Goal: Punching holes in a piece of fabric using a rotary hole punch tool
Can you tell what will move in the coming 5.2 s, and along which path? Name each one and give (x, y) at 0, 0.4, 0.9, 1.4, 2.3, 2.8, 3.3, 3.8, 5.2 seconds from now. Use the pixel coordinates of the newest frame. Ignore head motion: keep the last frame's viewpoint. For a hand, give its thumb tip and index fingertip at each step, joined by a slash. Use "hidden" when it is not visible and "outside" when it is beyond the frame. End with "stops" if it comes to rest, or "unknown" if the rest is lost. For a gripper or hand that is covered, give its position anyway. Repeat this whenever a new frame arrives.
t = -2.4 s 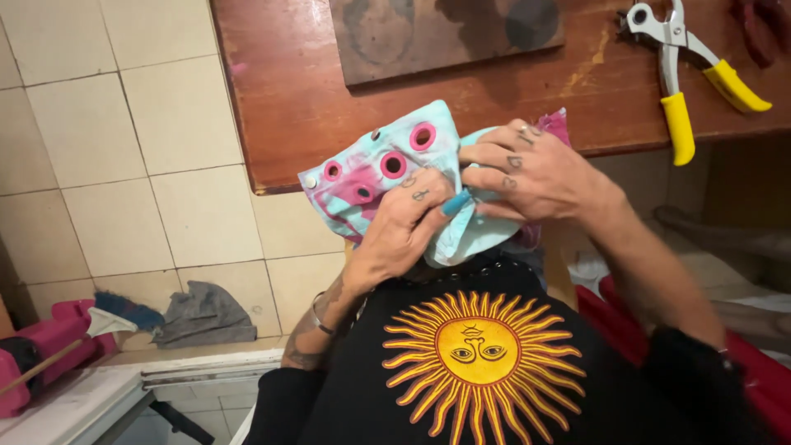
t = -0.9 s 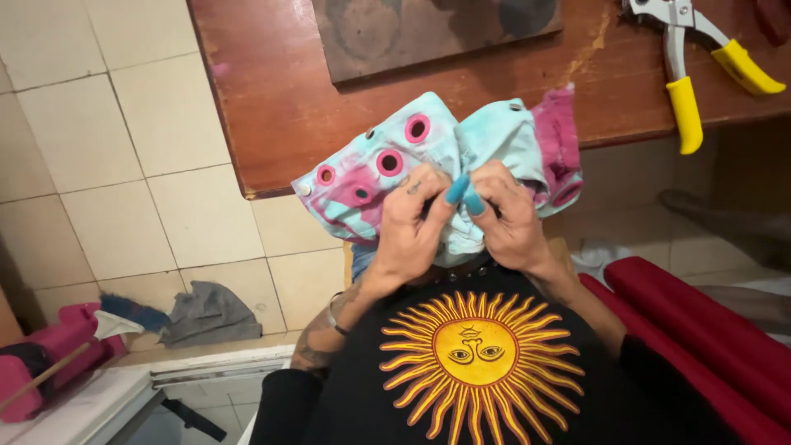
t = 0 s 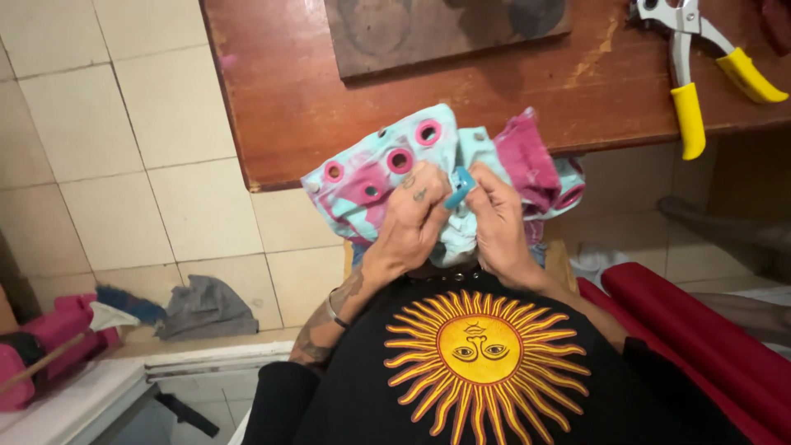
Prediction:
light blue and pink fabric with grommets: (447, 167) (458, 180) (484, 217) (408, 278) (360, 267) (383, 249) (458, 271) (463, 251) (431, 263)
left hand: (455, 202)/(451, 209) (403, 201)/(401, 175) (451, 169)/(439, 137) (326, 277)/(294, 262) (115, 327)/(114, 346) (170, 299)/(173, 297) (552, 391)/(524, 366) (454, 198)/(401, 194) (443, 244)/(427, 224)
right hand: (470, 180)/(468, 202) (541, 196)/(530, 202) (632, 94)/(606, 100) (271, 181)/(301, 194) (519, 232)/(513, 211) (494, 209)/(495, 187) (522, 381)/(525, 299) (575, 51)/(576, 64) (471, 241)/(457, 169)

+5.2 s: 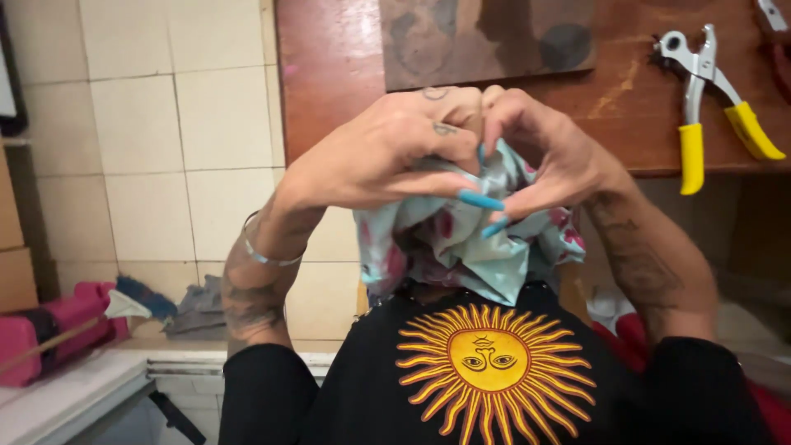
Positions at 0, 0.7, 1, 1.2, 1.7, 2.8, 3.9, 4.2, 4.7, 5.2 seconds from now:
light blue and pink fabric with grommets: (463, 229) (449, 247) (431, 257) (421, 257) (442, 254) (497, 192) (502, 173) (498, 172) (500, 176) (516, 179)
yellow-handled rotary hole punch: (704, 93) (704, 93) (704, 93) (704, 93) (704, 93) (704, 93) (701, 167) (594, 251) (641, 259) (576, 272)
left hand: (481, 194)/(465, 187) (410, 262)/(390, 216) (372, 243)/(400, 224) (379, 272)/(377, 223) (400, 275)/(379, 223) (494, 149)/(496, 146) (500, 119)/(499, 137) (497, 113)/(489, 136) (500, 114)/(488, 140) (508, 115)/(506, 132)
right hand: (499, 221)/(493, 152) (505, 208)/(481, 204) (498, 203)/(474, 193) (510, 211)/(471, 172) (513, 183)/(497, 168) (528, 158)/(531, 125) (656, 196)/(639, 163) (587, 312)/(590, 238) (616, 292)/(627, 297) (577, 264)/(513, 276)

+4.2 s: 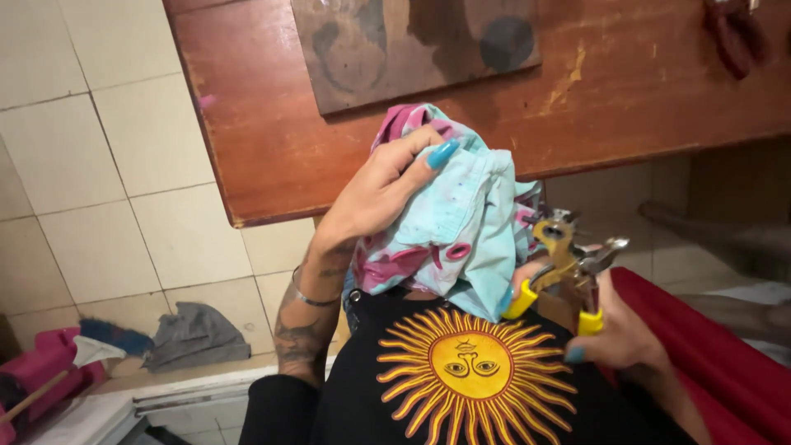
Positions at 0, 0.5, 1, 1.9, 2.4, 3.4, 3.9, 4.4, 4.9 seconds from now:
light blue and pink fabric with grommets: (451, 213) (453, 218) (473, 212) (432, 254) (423, 261) (409, 268) stops
yellow-handled rotary hole punch: (562, 269) (609, 258) (558, 272) (499, 175) (501, 238) (507, 249) stops
left hand: (441, 150)/(437, 171) (444, 153)/(436, 178) (454, 145)/(455, 160) (429, 188)/(435, 195) (457, 202)/(459, 201) (473, 231)/(455, 223) (476, 241)/(460, 227) (479, 229)/(468, 224) (484, 237)/(471, 224)
right hand: (562, 341)/(557, 251) (588, 292)/(599, 293) (548, 264)/(487, 282) (577, 129)/(525, 91) (585, 195)/(528, 138) (569, 220)/(539, 165) (571, 234)/(527, 192) (561, 236)/(529, 214) (571, 230)/(532, 207)

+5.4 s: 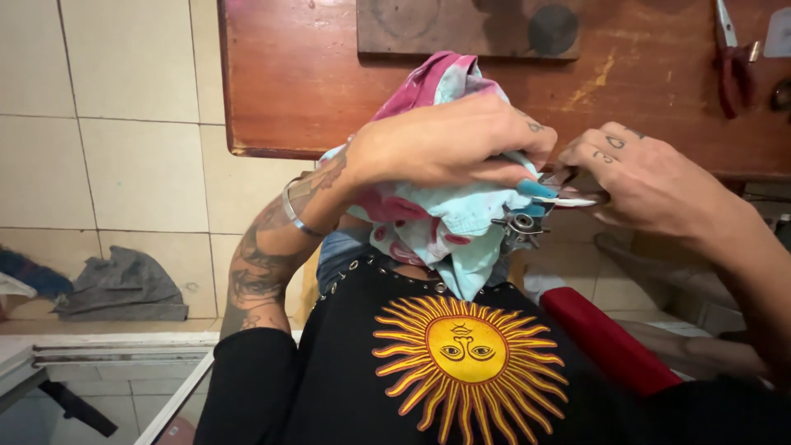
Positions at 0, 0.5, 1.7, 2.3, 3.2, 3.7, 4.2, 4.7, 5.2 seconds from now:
light blue and pink fabric with grommets: (447, 198) (442, 202) (448, 194) (445, 205) (444, 193) (447, 196) (443, 193) (447, 172) (443, 118)
yellow-handled rotary hole punch: (554, 204) (557, 206) (552, 202) (553, 201) (559, 193) (554, 207) (538, 203) (522, 245) (495, 161)
left hand: (536, 183)/(514, 173) (535, 184)/(512, 171) (528, 167)/(512, 157) (528, 172)/(533, 161) (513, 168)/(492, 170) (535, 180)/(516, 176) (535, 129)/(524, 114) (328, 176)/(331, 163) unknown
right hand: (593, 204)/(568, 167) (587, 221)/(554, 169) (593, 234)/(566, 155) (602, 235)/(560, 160) (567, 232)/(566, 213) (562, 239)/(533, 196) (535, 232)/(539, 224) (511, 271)/(506, 251) (466, 210)/(472, 222)

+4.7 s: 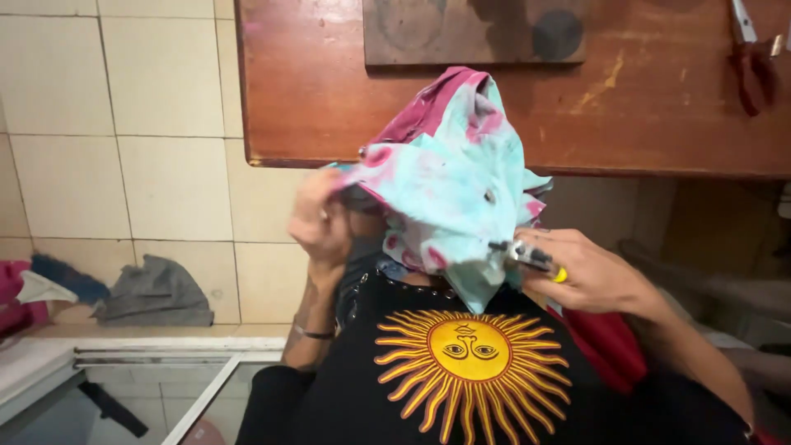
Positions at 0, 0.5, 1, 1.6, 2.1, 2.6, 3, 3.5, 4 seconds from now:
light blue and pink fabric with grommets: (451, 185) (444, 135) (435, 63) (415, 80) (402, 91) (407, 86) (403, 82) (392, 87) (400, 88)
yellow-handled rotary hole punch: (529, 257) (498, 174) (472, 179) (476, 168) (468, 170) (463, 173) (451, 171) (452, 179) (460, 182)
right hand: (519, 282)/(514, 262) (470, 223)/(477, 235) (449, 211)/(469, 213) (447, 202)/(442, 198) (449, 197)/(466, 211) (438, 199)/(444, 209) (427, 201)/(455, 213) (426, 208)/(461, 217) (435, 211)/(461, 222)

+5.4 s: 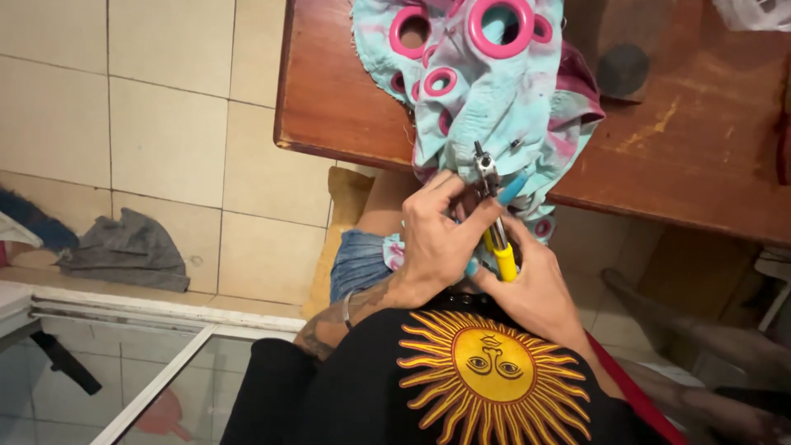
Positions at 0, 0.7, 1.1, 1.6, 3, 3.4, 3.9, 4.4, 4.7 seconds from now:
yellow-handled rotary hole punch: (494, 216) (520, 207) (516, 206) (512, 206) (507, 206) (506, 203) (501, 202) (499, 211) (493, 213)
left hand: (500, 200)/(471, 218) (484, 169)/(468, 121) (474, 174)/(490, 134) (458, 161)/(449, 112) (463, 169)/(454, 127) (469, 169)/(476, 137) (464, 168)/(476, 149) (467, 176)/(482, 156) (464, 180)/(476, 153)
right hand: (475, 268)/(492, 222) (489, 263)/(476, 248) (489, 255)/(480, 252) (491, 258)/(484, 255) (478, 248)/(484, 260) (484, 246)/(479, 256) (477, 247)/(481, 259) (474, 244)/(491, 254) (465, 243)/(482, 256)

